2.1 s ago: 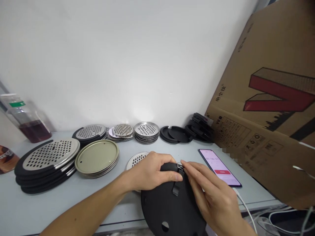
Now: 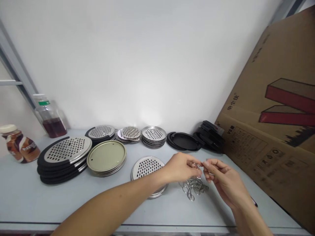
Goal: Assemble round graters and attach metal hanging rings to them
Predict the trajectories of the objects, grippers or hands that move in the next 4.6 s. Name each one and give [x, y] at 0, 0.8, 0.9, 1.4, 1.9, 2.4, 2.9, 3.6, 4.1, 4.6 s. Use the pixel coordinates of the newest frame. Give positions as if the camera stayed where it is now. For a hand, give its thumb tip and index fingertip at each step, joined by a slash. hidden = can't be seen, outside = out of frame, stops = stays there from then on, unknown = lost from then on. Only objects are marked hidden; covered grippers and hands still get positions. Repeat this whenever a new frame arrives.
small metal hanging clip: [199, 167] [198, 170] [199, 171] [198, 170] [202, 168] [198, 168] [186, 164] [143, 155] [143, 156] hidden
metal hanging ring: [206, 172] [203, 175] [202, 175] [200, 177] [207, 177] [203, 175] [200, 173] [169, 163] [169, 161] hidden
left hand: [203, 173]/[204, 166] [201, 172]/[202, 172] [200, 171]/[204, 171] [199, 163]/[201, 166] [202, 162]/[202, 163] [200, 171]/[205, 171] [184, 166]/[187, 169] [145, 156]/[147, 157] [144, 156]/[148, 158] [161, 166]/[166, 168]
right hand: [203, 162]/[204, 164] [201, 167]/[197, 160] [201, 170]/[196, 160] [202, 176]/[196, 167] [206, 171]/[198, 165] [201, 173]/[197, 166] [204, 171]/[200, 170] [171, 160]/[169, 160] [174, 161]/[175, 164] [187, 167]/[182, 168]

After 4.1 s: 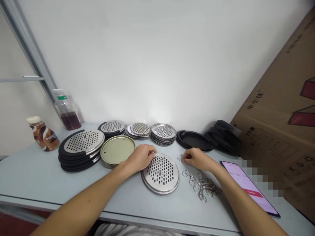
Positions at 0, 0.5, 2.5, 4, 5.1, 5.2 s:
black round plastic tray: [195, 140] [195, 140] [197, 145] [190, 166] [175, 173] [175, 174]
left hand: [154, 153]/[158, 155] [173, 163]/[178, 165] [154, 201]/[158, 161] [152, 198]/[156, 160] [161, 202]/[167, 170] [162, 202]/[169, 171]
right hand: [185, 160]/[185, 162] [199, 166]/[193, 167] [211, 141]/[206, 138] [198, 150]/[193, 147] [188, 183]/[175, 153] [191, 187]/[174, 153]

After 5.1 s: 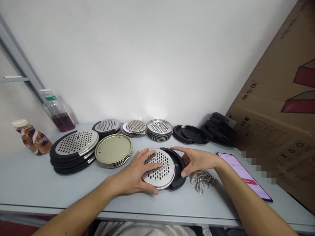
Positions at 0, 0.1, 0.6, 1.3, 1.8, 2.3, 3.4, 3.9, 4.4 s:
black round plastic tray: [171, 168] [171, 169] [169, 170] [166, 171] [162, 167] [161, 166] [159, 160] [160, 161] [160, 172]
round perforated steel grater: [158, 168] [159, 169] [162, 169] [162, 170] [159, 165] [159, 165] [158, 155] hidden hidden
left hand: [157, 197]/[163, 165] [159, 198]/[164, 167] [164, 200]/[169, 169] [163, 198]/[171, 170] [156, 201]/[164, 162] [157, 190]/[159, 158] [155, 175]/[153, 145] [148, 151]/[149, 141] [154, 154]/[153, 147]
right hand: [184, 177]/[171, 148] [187, 181]/[170, 149] [188, 183]/[168, 150] [187, 186]/[165, 149] [181, 174]/[169, 148] [177, 174]/[167, 154] [173, 169]/[166, 153] [178, 165]/[177, 165] [172, 155]/[182, 169]

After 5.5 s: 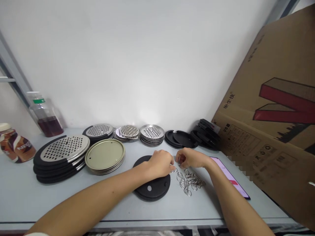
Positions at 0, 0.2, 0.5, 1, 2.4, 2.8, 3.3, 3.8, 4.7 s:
small metal hanging clip: hidden hidden hidden [143, 149] [146, 153] [147, 154] [144, 157] [147, 156] [148, 155]
metal hanging ring: hidden hidden hidden [157, 150] [152, 152] [151, 153] stops
left hand: [175, 169]/[173, 166] [179, 173]/[177, 167] [179, 173]/[178, 169] [148, 152]/[149, 151] [148, 152]/[149, 150] [148, 153]/[149, 151] [143, 159]/[145, 158] [145, 158]/[149, 157] [147, 153]/[148, 151]
right hand: [183, 168]/[178, 163] [182, 166]/[180, 164] [179, 158]/[176, 159] [157, 149]/[155, 147] [155, 153]/[150, 153] [154, 155]/[149, 155] [155, 155]/[150, 154] [155, 155]/[150, 155] [154, 155]/[150, 157]

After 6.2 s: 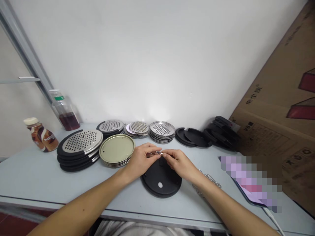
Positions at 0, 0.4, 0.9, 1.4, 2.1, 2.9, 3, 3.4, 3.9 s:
metal hanging ring: [161, 153] [161, 154] [161, 155] [161, 156] [171, 150] [170, 155] stops
right hand: [163, 154]/[161, 161] [162, 155]/[160, 162] [162, 155]/[165, 162] [159, 158]/[163, 155] [169, 151]/[163, 149] [167, 155]/[160, 153] [167, 155]/[160, 153] [166, 155]/[160, 154] [166, 155]/[161, 157]

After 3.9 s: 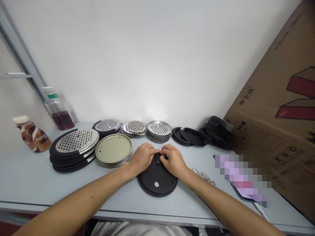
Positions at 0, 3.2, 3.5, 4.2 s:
black round plastic tray: [157, 174] [157, 174] [157, 174] [161, 185]
small metal hanging clip: hidden [161, 153] [161, 152] [160, 168]
metal hanging ring: [167, 156] hidden hidden [165, 164]
right hand: [162, 154]/[158, 157] [163, 154]/[160, 153] [166, 153]/[161, 151] [166, 161]/[163, 160]

